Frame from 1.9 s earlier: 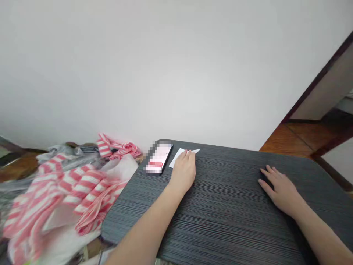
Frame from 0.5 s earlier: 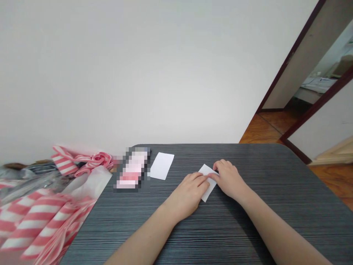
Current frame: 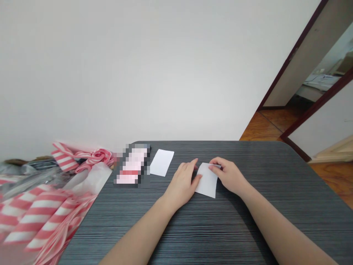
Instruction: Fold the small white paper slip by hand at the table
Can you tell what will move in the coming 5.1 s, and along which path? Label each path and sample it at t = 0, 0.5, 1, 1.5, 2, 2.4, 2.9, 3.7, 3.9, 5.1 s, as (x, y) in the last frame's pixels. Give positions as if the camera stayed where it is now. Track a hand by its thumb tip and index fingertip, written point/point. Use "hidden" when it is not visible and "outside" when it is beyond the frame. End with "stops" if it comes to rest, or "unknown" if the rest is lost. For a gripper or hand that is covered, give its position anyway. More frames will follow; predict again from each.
small white paper slip: (207, 180) (204, 172) (206, 173) (207, 173) (205, 169) (205, 167) (207, 164) (206, 164) (206, 164) (211, 178)
left hand: (200, 176)/(200, 162) (196, 169)/(196, 172) (200, 167)/(202, 165) (197, 167)/(201, 164) (199, 169)/(198, 159) (198, 165)/(197, 157) (199, 166)/(200, 172) (199, 166)/(200, 173) (199, 165)/(199, 174) (205, 175)/(204, 185)
right hand: (211, 166)/(210, 169) (210, 171)/(207, 168) (215, 167)/(210, 166) (217, 169)/(209, 169) (216, 164)/(209, 161) (212, 166)/(209, 168) (213, 164)/(212, 169) (212, 164)/(211, 168) (212, 164)/(211, 167) (208, 169)/(205, 172)

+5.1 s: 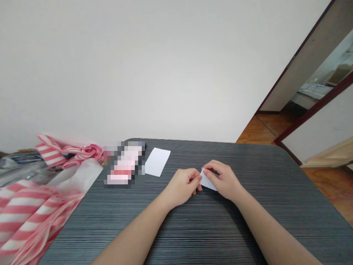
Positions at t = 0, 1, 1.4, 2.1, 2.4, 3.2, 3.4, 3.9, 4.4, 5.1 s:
small white paper slip: (208, 180) (209, 182) (210, 183) (209, 181) (208, 179) (207, 177) (207, 177) (206, 174) stops
left hand: (202, 177)/(201, 188) (202, 178)/(201, 190) (202, 178)/(202, 190) (201, 177)/(201, 187) (201, 176)/(200, 186) (200, 175)/(198, 184) (201, 174)/(198, 184) (200, 171)/(197, 181) stops
right hand: (206, 171)/(202, 173) (206, 170)/(206, 177) (206, 170)/(206, 176) (208, 171)/(208, 178) (208, 171)/(208, 178) (210, 169)/(209, 177) (211, 169)/(211, 178) (212, 168)/(214, 178) (214, 167)/(217, 178) (214, 167)/(216, 176)

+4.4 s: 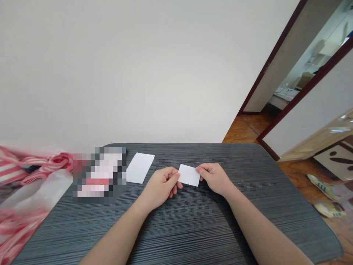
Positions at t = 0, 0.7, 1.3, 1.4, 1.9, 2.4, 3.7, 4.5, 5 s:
small white paper slip: (189, 175) (189, 176) (186, 188) (186, 189) (186, 188) (186, 183) (185, 175) stops
left hand: (182, 174)/(180, 184) (181, 176)/(179, 184) (185, 179)/(186, 185) (184, 179)/(185, 186) (183, 178)/(185, 185) (181, 174)/(182, 183) (181, 171)/(180, 175) (180, 173)/(183, 172) (180, 173)/(183, 172)
right hand: (198, 169)/(201, 180) (198, 169)/(200, 178) (191, 178)/(193, 187) (191, 179)/(191, 186) (191, 178)/(191, 184) (194, 174)/(196, 181) (190, 175)/(191, 176) (194, 173)/(189, 173) (196, 173)/(190, 174)

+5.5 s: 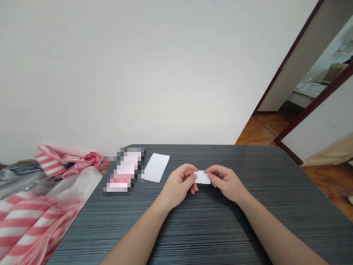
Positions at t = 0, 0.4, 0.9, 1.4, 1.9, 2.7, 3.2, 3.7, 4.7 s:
small white paper slip: (202, 177) (202, 176) (201, 175) (201, 174) (200, 173) (204, 183) stops
left hand: (198, 175)/(198, 172) (199, 174)/(199, 172) (198, 174)/(198, 174) (198, 174)/(198, 175) (197, 173)/(197, 175) (201, 182)/(203, 189) stops
right hand: (208, 176)/(205, 176) (209, 175)/(205, 173) (208, 174)/(204, 168) (207, 175)/(202, 170) (207, 175)/(203, 167) (204, 180)/(201, 182) stops

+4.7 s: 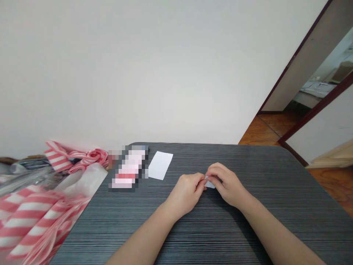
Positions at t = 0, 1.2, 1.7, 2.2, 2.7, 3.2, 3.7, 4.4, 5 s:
left hand: (205, 181)/(206, 189) (204, 185)/(205, 192) (205, 184)/(206, 192) (204, 182)/(205, 192) (205, 182)/(204, 192) (205, 180)/(203, 188) (203, 177)/(203, 185) (203, 176)/(202, 183) (206, 182)/(205, 192)
right hand: (210, 177)/(206, 180) (210, 180)/(209, 184) (211, 180)/(210, 186) (211, 178)/(210, 184) (211, 179)/(211, 184) (211, 177)/(213, 184) (212, 176)/(215, 184) (212, 175)/(214, 182) (209, 182)/(212, 189)

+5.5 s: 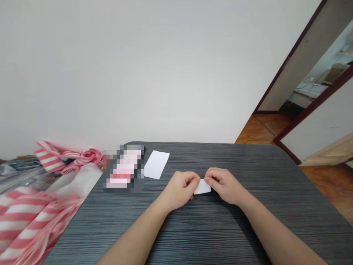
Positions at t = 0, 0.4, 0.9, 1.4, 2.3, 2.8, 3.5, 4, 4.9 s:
small white paper slip: (202, 187) (201, 184) (202, 175) (205, 176) (201, 175) (201, 175) (202, 176) (206, 176) (206, 179)
left hand: (201, 179)/(199, 192) (199, 177)/(199, 189) (197, 172)/(199, 183) (200, 177)/(202, 185) (198, 174)/(200, 171) (200, 176)/(201, 175) (200, 177)/(201, 186) (201, 178)/(202, 188) (201, 182)/(199, 194)
right hand: (205, 179)/(208, 186) (206, 176)/(207, 183) (209, 172)/(210, 178) (208, 171)/(210, 172) (206, 176)/(203, 171) (206, 176)/(205, 176) (204, 177)/(201, 178) (206, 174)/(204, 177) (206, 176)/(205, 181)

